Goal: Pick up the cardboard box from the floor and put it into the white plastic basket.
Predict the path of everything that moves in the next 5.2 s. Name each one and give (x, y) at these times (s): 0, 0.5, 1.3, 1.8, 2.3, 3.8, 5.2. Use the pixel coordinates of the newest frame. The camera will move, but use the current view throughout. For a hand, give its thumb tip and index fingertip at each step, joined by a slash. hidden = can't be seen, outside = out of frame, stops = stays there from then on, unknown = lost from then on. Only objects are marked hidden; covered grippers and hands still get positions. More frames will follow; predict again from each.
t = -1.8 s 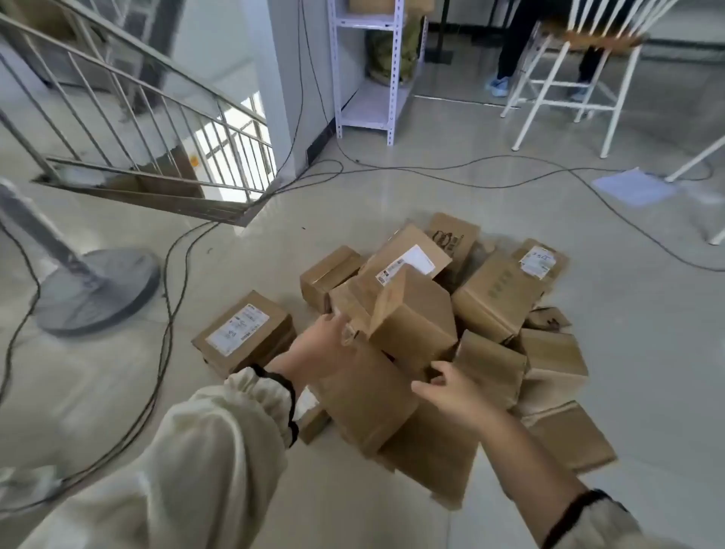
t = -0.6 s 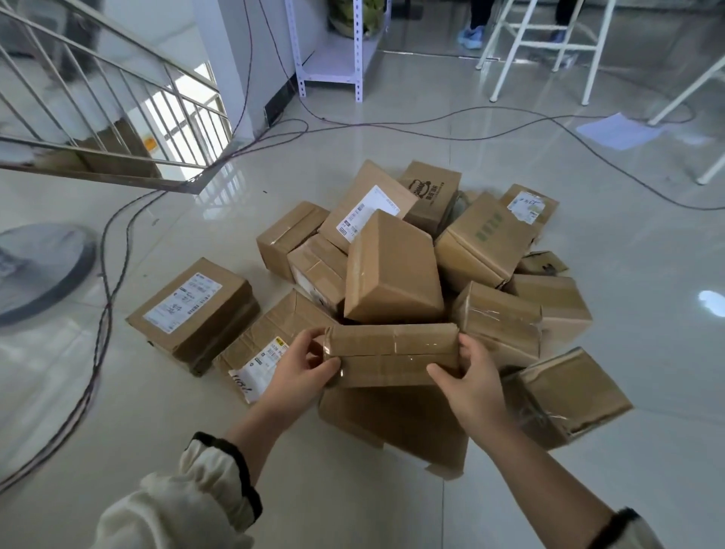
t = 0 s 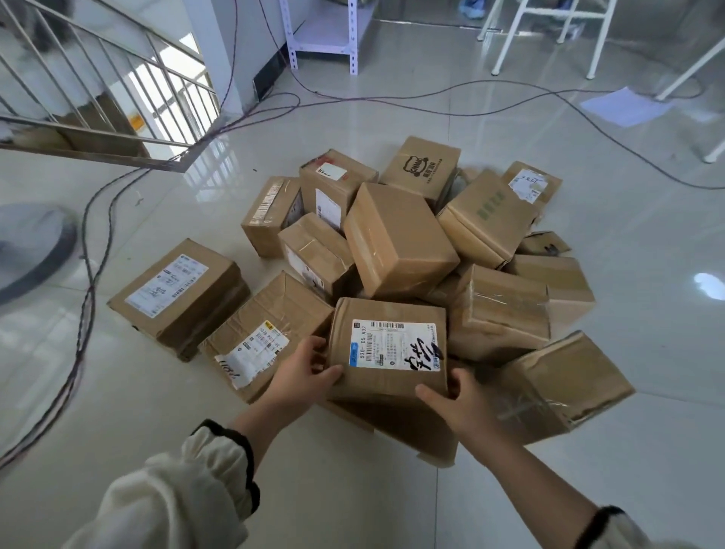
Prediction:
cardboard box with black scribble on label: (389, 351) (369, 372) (374, 349) hidden hidden hidden hidden
left hand: (340, 364)/(328, 340) (299, 348)/(285, 350) (345, 353)/(326, 333) unknown
right hand: (413, 386)/(434, 370) (429, 349)/(438, 374) (404, 359)/(413, 380) unknown

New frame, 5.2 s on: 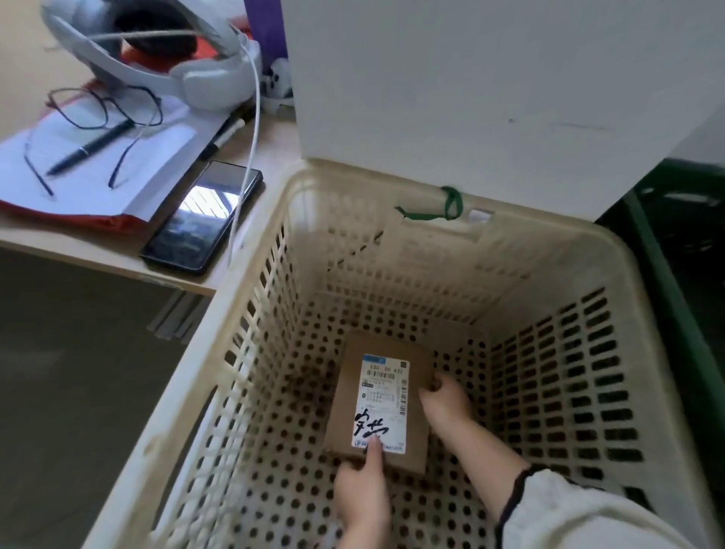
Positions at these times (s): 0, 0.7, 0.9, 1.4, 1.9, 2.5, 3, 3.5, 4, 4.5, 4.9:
cardboard box with black scribble on label: (381, 402) (339, 335) (336, 334) (331, 338) (288, 424) hidden hidden hidden hidden hidden hidden
left hand: (372, 437)/(373, 468) (329, 359)/(329, 381) (327, 358)/(327, 378) (337, 361)/(336, 375) (274, 531)/outside unknown
right hand: (420, 388)/(417, 379) (376, 342)/(383, 314) (373, 338)/(382, 310) (361, 345)/(379, 306) (273, 506)/(308, 406) unknown

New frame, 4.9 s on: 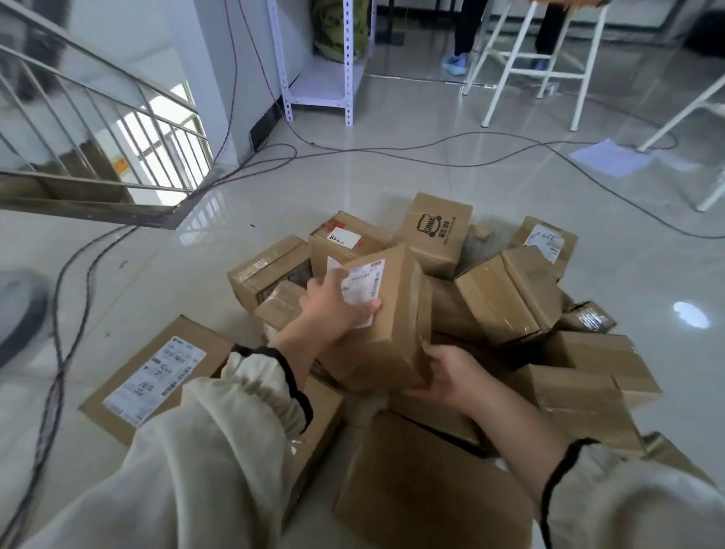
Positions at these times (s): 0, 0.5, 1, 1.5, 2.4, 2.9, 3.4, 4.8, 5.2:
taped cardboard box with white and blue label: (377, 320) (397, 338) (401, 339) (420, 270) hidden hidden hidden hidden hidden
left hand: (378, 302)/(350, 278) (379, 335)/(356, 334) (374, 337)/(361, 339) (381, 272)/(372, 274) unknown
right hand: (417, 346)/(404, 350) (430, 331)/(415, 349) (433, 332)/(424, 350) (469, 272)/(453, 284) unknown

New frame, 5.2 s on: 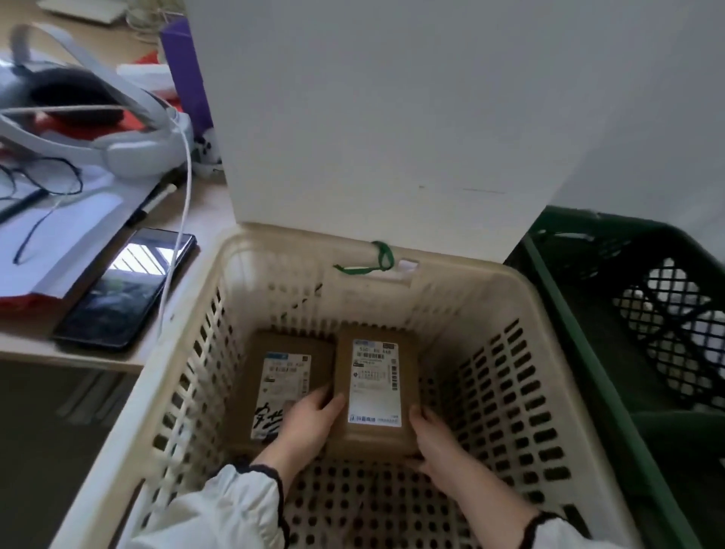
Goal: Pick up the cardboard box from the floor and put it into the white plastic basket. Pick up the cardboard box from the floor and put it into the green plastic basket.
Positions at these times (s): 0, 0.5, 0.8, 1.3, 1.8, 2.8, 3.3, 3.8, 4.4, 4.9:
left hand: (342, 391)/(342, 385) (344, 395)/(329, 382) (346, 410)/(328, 392) (393, 541)/(362, 488) unknown
right hand: (409, 403)/(404, 403) (409, 412)/(404, 411) (422, 414)/(429, 394) outside/(466, 504) unknown

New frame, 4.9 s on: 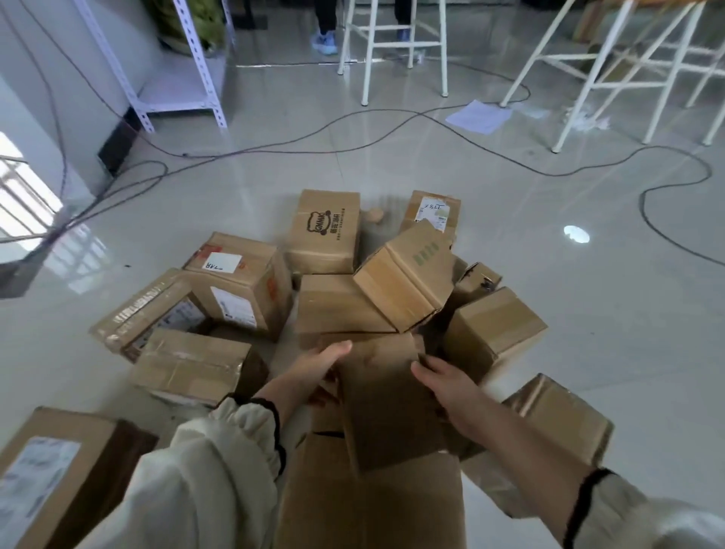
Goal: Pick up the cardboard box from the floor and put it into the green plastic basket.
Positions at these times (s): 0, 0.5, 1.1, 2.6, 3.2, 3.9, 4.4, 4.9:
small cardboard box with large white label: (391, 398) (388, 401) (383, 391) (416, 337) hidden hidden hidden hidden
left hand: (351, 341)/(343, 364) (356, 363)/(342, 365) (342, 347)/(343, 371) (357, 310)/(367, 319) unknown
right hand: (410, 359)/(406, 356) (418, 363)/(397, 383) (413, 373)/(408, 377) (474, 332)/(442, 343) unknown

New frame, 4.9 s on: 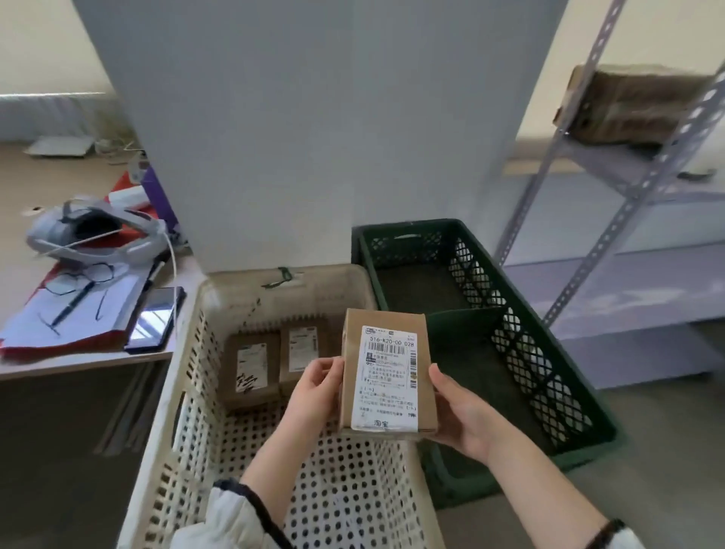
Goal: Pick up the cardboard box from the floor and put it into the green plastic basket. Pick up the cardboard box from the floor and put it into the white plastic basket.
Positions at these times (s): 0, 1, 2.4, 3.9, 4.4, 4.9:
small cardboard box with large white label: (386, 374) (463, 359) (426, 358) hidden hidden hidden
left hand: (342, 361)/(348, 369) (445, 349)/(443, 358) (428, 345)/(429, 376) unknown
right hand: (425, 370)/(407, 380) (483, 351)/(474, 361) (441, 335)/(440, 326) unknown

